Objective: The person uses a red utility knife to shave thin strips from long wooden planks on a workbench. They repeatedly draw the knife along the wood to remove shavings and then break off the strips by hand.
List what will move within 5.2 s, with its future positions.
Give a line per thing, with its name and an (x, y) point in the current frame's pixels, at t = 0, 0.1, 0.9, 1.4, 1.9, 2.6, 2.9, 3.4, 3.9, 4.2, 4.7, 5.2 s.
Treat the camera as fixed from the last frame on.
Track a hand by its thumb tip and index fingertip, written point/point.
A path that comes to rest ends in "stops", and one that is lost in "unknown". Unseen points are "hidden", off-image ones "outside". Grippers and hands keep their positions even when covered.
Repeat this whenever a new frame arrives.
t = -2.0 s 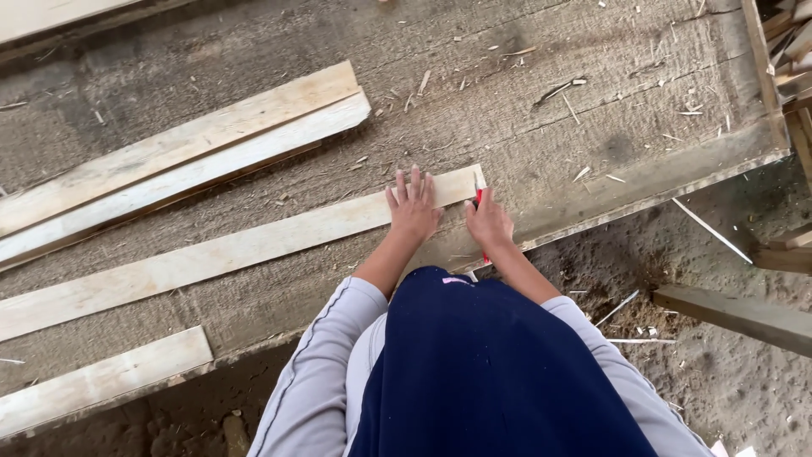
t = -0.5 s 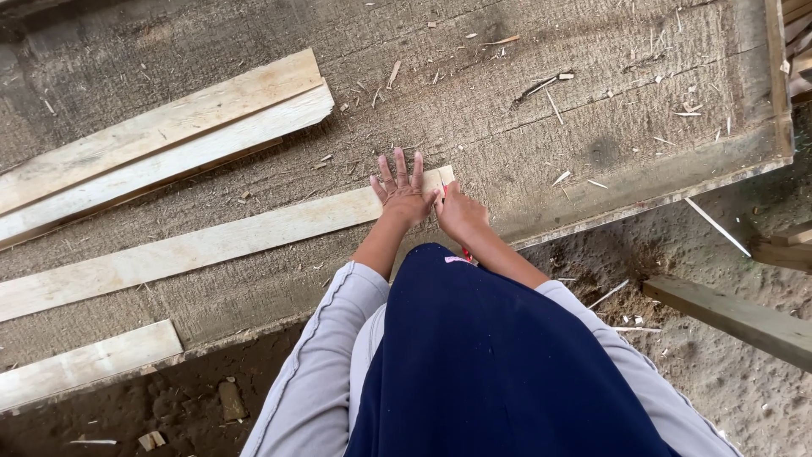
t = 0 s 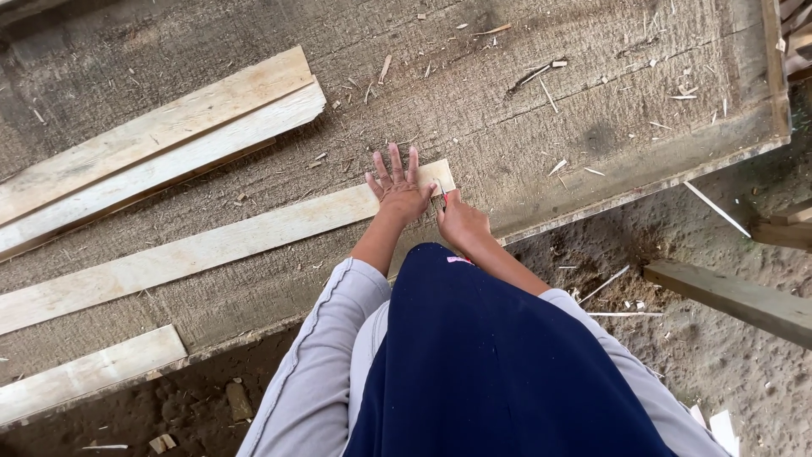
red utility knife: (447, 207) (447, 209) (457, 218) (446, 189) (470, 232) (475, 252) (468, 238) (466, 232) (469, 238) (471, 246) (460, 232) (464, 237)
right hand: (437, 213)/(451, 207) (437, 216)/(451, 209) (446, 228)/(459, 224) (436, 194)/(446, 192) (434, 202)/(445, 196) (443, 213)/(452, 211) (438, 185)/(444, 189) (436, 183)/(442, 184) (437, 197)/(444, 197) (440, 204)/(446, 201) (446, 220)/(452, 221) (436, 186)/(443, 188)

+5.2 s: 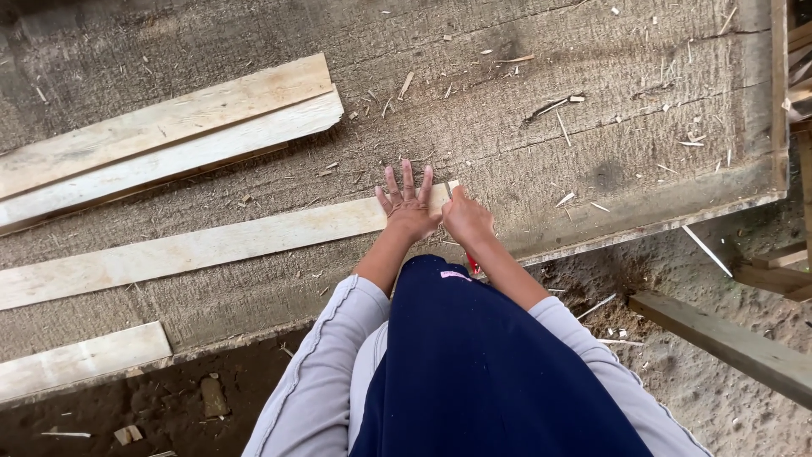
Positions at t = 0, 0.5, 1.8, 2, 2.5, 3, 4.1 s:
red utility knife: (469, 259) (469, 255) (474, 269) (472, 260) (472, 250) (457, 231) (493, 215)
long pale plank with orange stain: (206, 246) (206, 247) (210, 248) (205, 248) (203, 248) (205, 248) (191, 270)
left hand: (444, 213)/(429, 169) (446, 213)/(431, 170) (443, 218)/(429, 170) (443, 216)/(429, 169) (442, 216)/(430, 169) (446, 216)/(430, 168) (470, 211)/(468, 180)
right hand: (447, 206)/(452, 207) (446, 210)/(452, 206) (452, 220)/(458, 223) (449, 206)/(455, 208) (447, 206)/(452, 202) (451, 242)/(460, 240) (474, 193)/(480, 190)

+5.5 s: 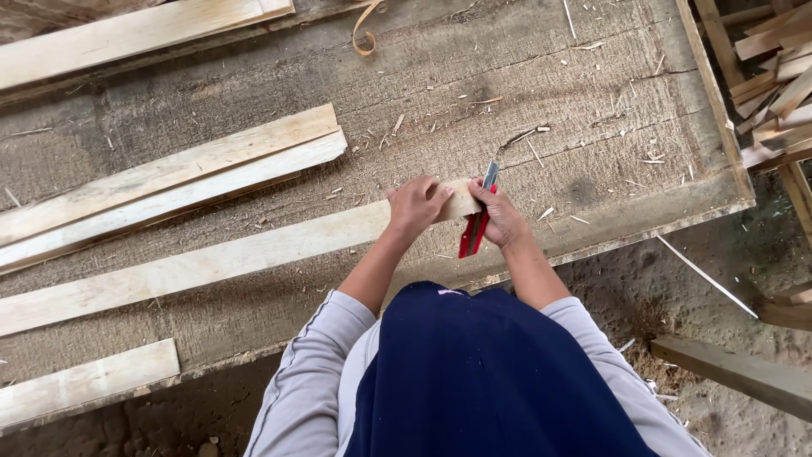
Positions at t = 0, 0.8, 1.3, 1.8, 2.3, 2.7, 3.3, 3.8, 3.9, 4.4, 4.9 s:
red utility knife: (478, 216) (487, 212) (480, 199) (476, 194) (494, 190) (438, 220) (462, 201) (494, 252) (510, 244) (504, 260) (470, 255)
long pale plank with orange stain: (216, 260) (214, 263) (219, 261) (221, 251) (229, 253) (254, 252) (291, 258) (297, 259) (307, 259) (344, 257) (386, 257)
small rectangular wood offcut: hidden hidden hidden (462, 190) (496, 179) stops
left hand: (450, 190)/(441, 190) (451, 199)/(442, 193) (453, 207)/(452, 195) (451, 198)/(450, 194) (426, 198)/(427, 182) (387, 230)/(391, 200) (443, 244)/(441, 207) (390, 254)/(394, 221) (387, 257)/(390, 222) (383, 274)/(371, 240) (382, 285)/(373, 251)
right hand: (468, 181)/(471, 185) (462, 193)/(471, 193) (455, 199)/(471, 210) (460, 196)/(469, 202) (478, 205)/(481, 191) (437, 226)/(441, 217) (457, 215)/(460, 202) (445, 244)/(438, 242) (464, 242)/(455, 235) (459, 255)/(455, 241) (442, 265)/(439, 232)

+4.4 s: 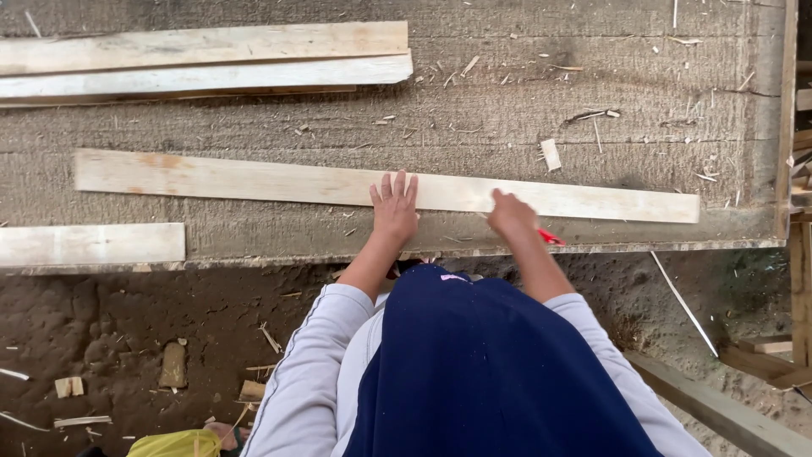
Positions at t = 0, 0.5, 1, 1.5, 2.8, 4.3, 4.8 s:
red utility knife: (540, 234) (511, 220) (538, 213) (571, 230) (581, 241) (514, 231) (542, 214)
long pale plank with orange stain: (381, 189) (425, 198) (445, 203) (483, 222) (485, 232) (483, 230) (490, 232)
left hand: (417, 217)/(413, 179) (411, 228)/(411, 191) (425, 219)/(436, 185) (461, 230)/(459, 207) (466, 219)/(464, 206) (414, 228)/(415, 218) (470, 221)/(468, 210)
right hand: (498, 217)/(494, 204) (480, 222)/(485, 189) (499, 230)/(502, 198) (544, 244)/(538, 213) (545, 234)/(551, 221) (484, 232)/(489, 218) (517, 207)/(515, 200)

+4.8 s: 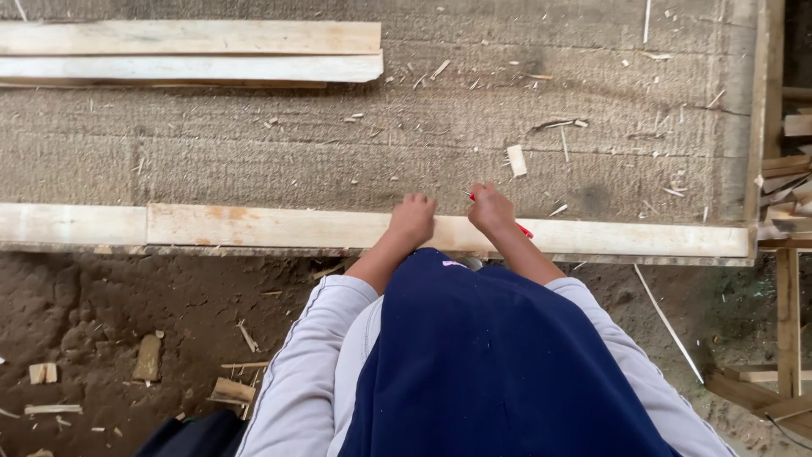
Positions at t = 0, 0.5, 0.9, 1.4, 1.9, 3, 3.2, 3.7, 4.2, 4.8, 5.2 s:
red utility knife: (500, 215) (544, 179) (483, 161) (393, 211) (340, 211) (333, 149) (322, 132) (306, 92) (294, 60) (286, 45) (252, 83)
small rectangular wood offcut: (516, 160) (515, 157) (470, 162) hidden hidden hidden hidden hidden hidden hidden hidden
whitish plank with chipped corner: (159, 67) (159, 67) (159, 67) (159, 67) (159, 67) (159, 67) (159, 67) (159, 67) outside (10, 8) (7, 44)
thin beige plank with grey stains: hidden hidden hidden hidden hidden hidden hidden (11, 48) (11, 48) (25, 37) outside
left hand: (431, 220)/(430, 208) (476, 210)/(476, 198) (462, 176)/(464, 156) (343, 209)/(346, 191) (290, 230)/(282, 216) (293, 193)/(290, 187) (277, 162)/(280, 157) (234, 95)/(237, 96) (214, 64)/(214, 54) (189, 81)/(194, 88) (242, 107)/(248, 117)
right hand: (475, 207)/(475, 200) (514, 167)/(524, 164) (473, 165)/(477, 160) (374, 209)/(378, 194) (339, 231)/(342, 210) (337, 163)/(339, 160) (324, 148)/(324, 141) (294, 95)/(278, 74) (285, 65)/(275, 54) (279, 52)/(270, 36) (258, 98)/(247, 80)

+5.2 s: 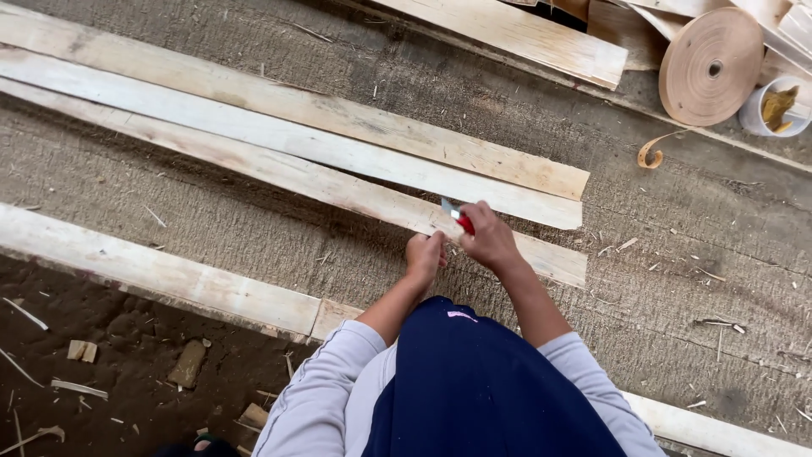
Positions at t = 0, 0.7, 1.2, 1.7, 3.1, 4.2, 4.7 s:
red utility knife: (464, 222) (522, 257) (544, 265) (551, 271) (575, 269) (509, 198) (512, 186)
thin beige plank with grey stains: (292, 174) (335, 225) (352, 216) (441, 193) (682, 230) (636, 161) (643, 151)
left hand: (444, 239)/(444, 247) (418, 253)/(404, 244) (453, 265)/(440, 258) (504, 274)/(499, 252) (457, 233)/(468, 208) (448, 172)/(439, 168) (464, 138)/(444, 143)
right hand: (466, 238)/(459, 217) (518, 283)/(512, 270) (526, 281)/(529, 274) (529, 288)/(533, 272) (583, 238)/(592, 238) (516, 172)/(522, 178) (514, 160)/(522, 167)

